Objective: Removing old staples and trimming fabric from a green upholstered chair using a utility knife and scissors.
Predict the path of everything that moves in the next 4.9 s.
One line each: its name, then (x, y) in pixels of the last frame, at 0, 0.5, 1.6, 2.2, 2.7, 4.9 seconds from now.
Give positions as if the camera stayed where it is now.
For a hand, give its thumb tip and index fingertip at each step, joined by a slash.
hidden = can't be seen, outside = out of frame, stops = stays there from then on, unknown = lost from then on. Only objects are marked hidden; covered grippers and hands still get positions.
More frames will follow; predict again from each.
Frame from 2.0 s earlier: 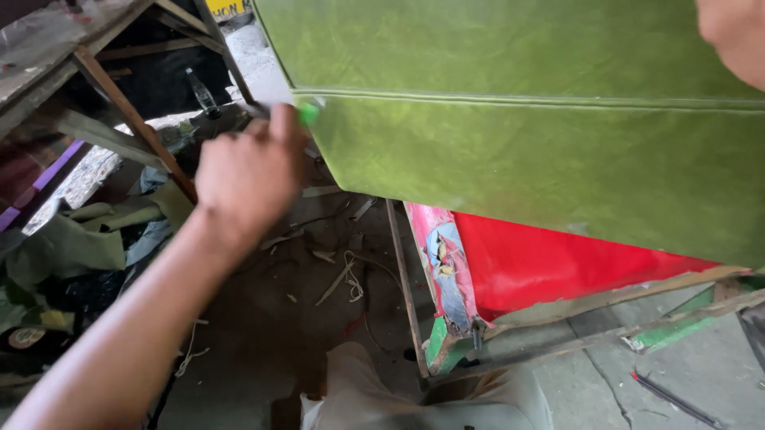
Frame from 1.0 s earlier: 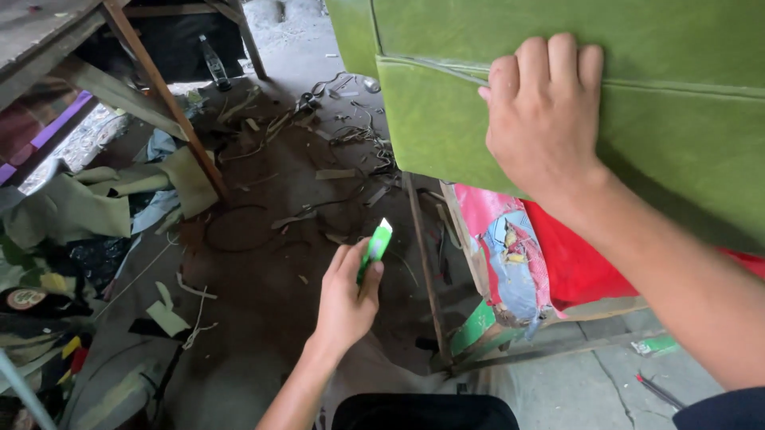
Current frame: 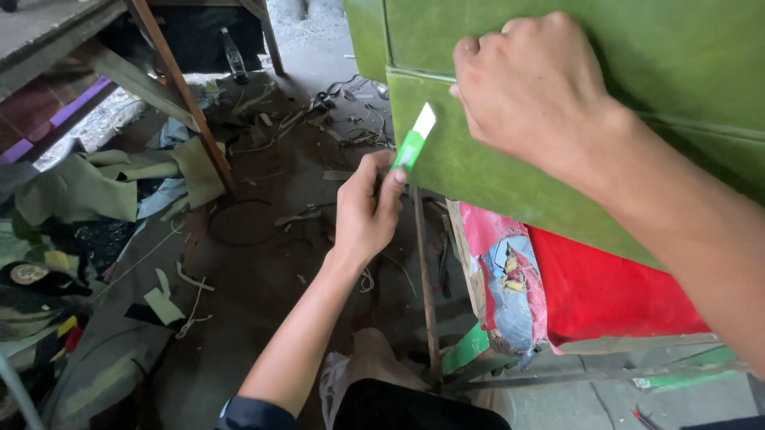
green utility knife: (409, 149) (400, 114) (404, 114) (413, 107) (412, 101) (480, 213)
green piping strip: (514, 96) (494, 92) (492, 100) (497, 97) (496, 96) (525, 144)
left hand: (398, 172)/(398, 162) (391, 140)/(385, 120) (399, 133)/(390, 122) (409, 121)/(401, 110) (402, 114)/(394, 109) (481, 235)/(496, 239)
right hand: (461, 86)/(490, 77) (429, 89)/(466, 81) (438, 79)/(466, 108) (436, 82)/(465, 103) (439, 80)/(466, 104) outside

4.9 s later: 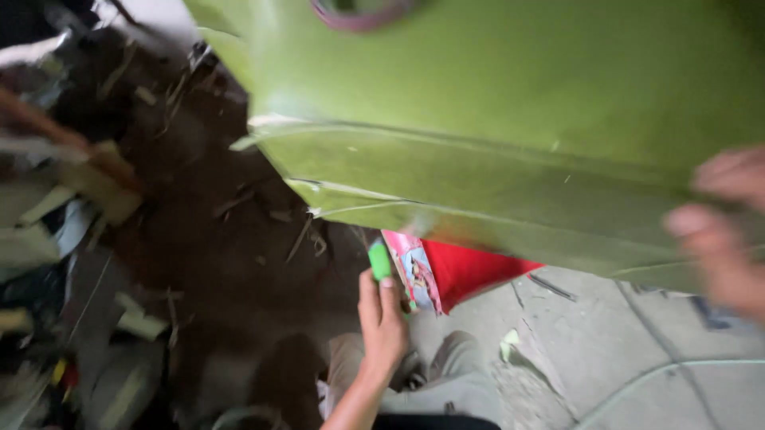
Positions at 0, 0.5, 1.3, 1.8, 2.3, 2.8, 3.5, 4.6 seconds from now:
green utility knife: (380, 263) (415, 255) (433, 224) (432, 222) (458, 228) (486, 236) (567, 254) (426, 313)
green piping strip: (400, 201) (357, 192) (395, 197) (394, 194) (394, 198) (391, 201) (388, 197) (481, 250)
left hand: (382, 283)/(394, 276) (420, 260)/(444, 275) (447, 233)/(460, 246) (442, 228)/(461, 247) (468, 236)/(490, 258) (499, 242)/(516, 266) (587, 266)/(594, 286) (425, 339)/(417, 310)
right hand: (671, 221)/(695, 191) (385, 221)/(380, 209) (409, 206)/(420, 200) (390, 185)/(418, 190) (389, 186)/(420, 192) (381, 198)/(417, 197) (377, 215)/(402, 199) (582, 289)/(565, 267)

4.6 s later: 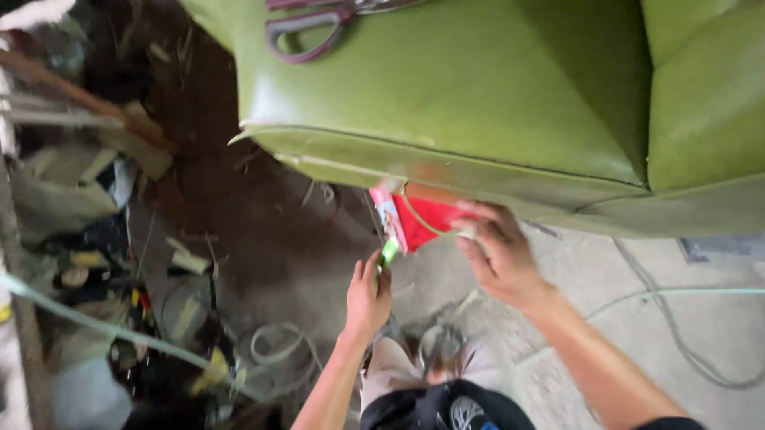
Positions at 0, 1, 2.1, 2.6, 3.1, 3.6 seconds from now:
green utility knife: (387, 254) (470, 204) (507, 201) (510, 201) (512, 197) (497, 204)
green piping strip: (412, 211) (406, 192) stops
left hand: (385, 272)/(381, 252) (443, 208)/(467, 199) (480, 201)/(481, 206) (484, 203)/(483, 205) (475, 203)/(484, 200) (459, 208)/(468, 209)
right hand: (460, 240)/(453, 225) (525, 199)/(531, 190) (531, 208)/(540, 197) (533, 213)/(539, 199) (532, 216)/(540, 201) (529, 226)/(544, 205)

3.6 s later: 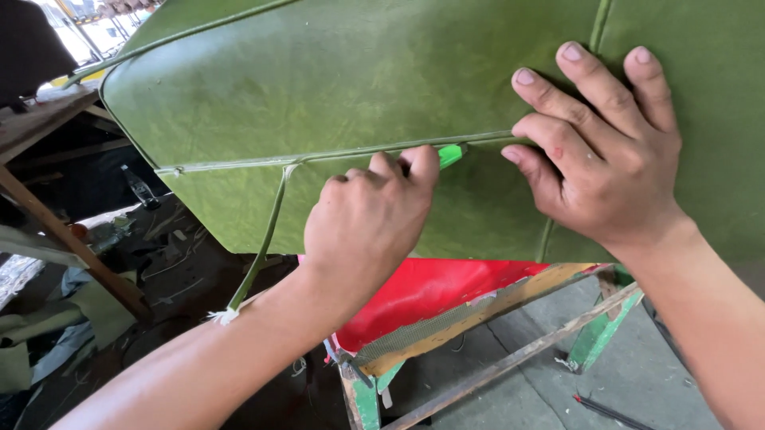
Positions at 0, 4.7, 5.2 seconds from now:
green utility knife: (446, 156) (514, 140) (368, 160)
left hand: (384, 178)/(397, 172) (467, 149)/(468, 149) (319, 186)/(327, 170)

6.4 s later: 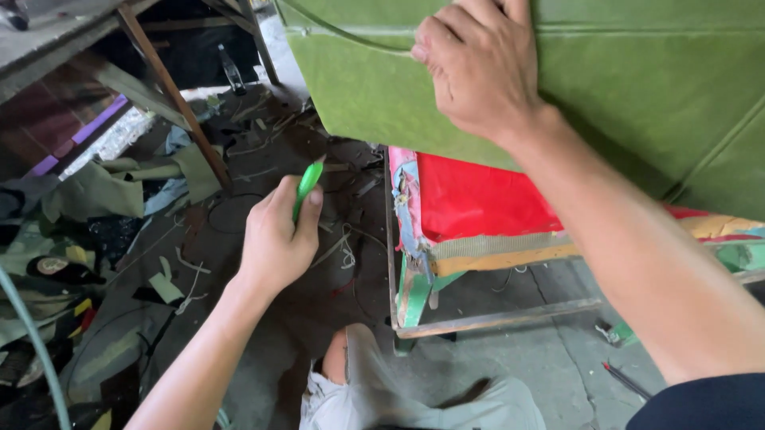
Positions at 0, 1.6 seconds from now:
green piping strip: (406, 53) (660, 175)
left hand: (315, 195)/(308, 205) outside
right hand: (420, 40)/(423, 50) outside

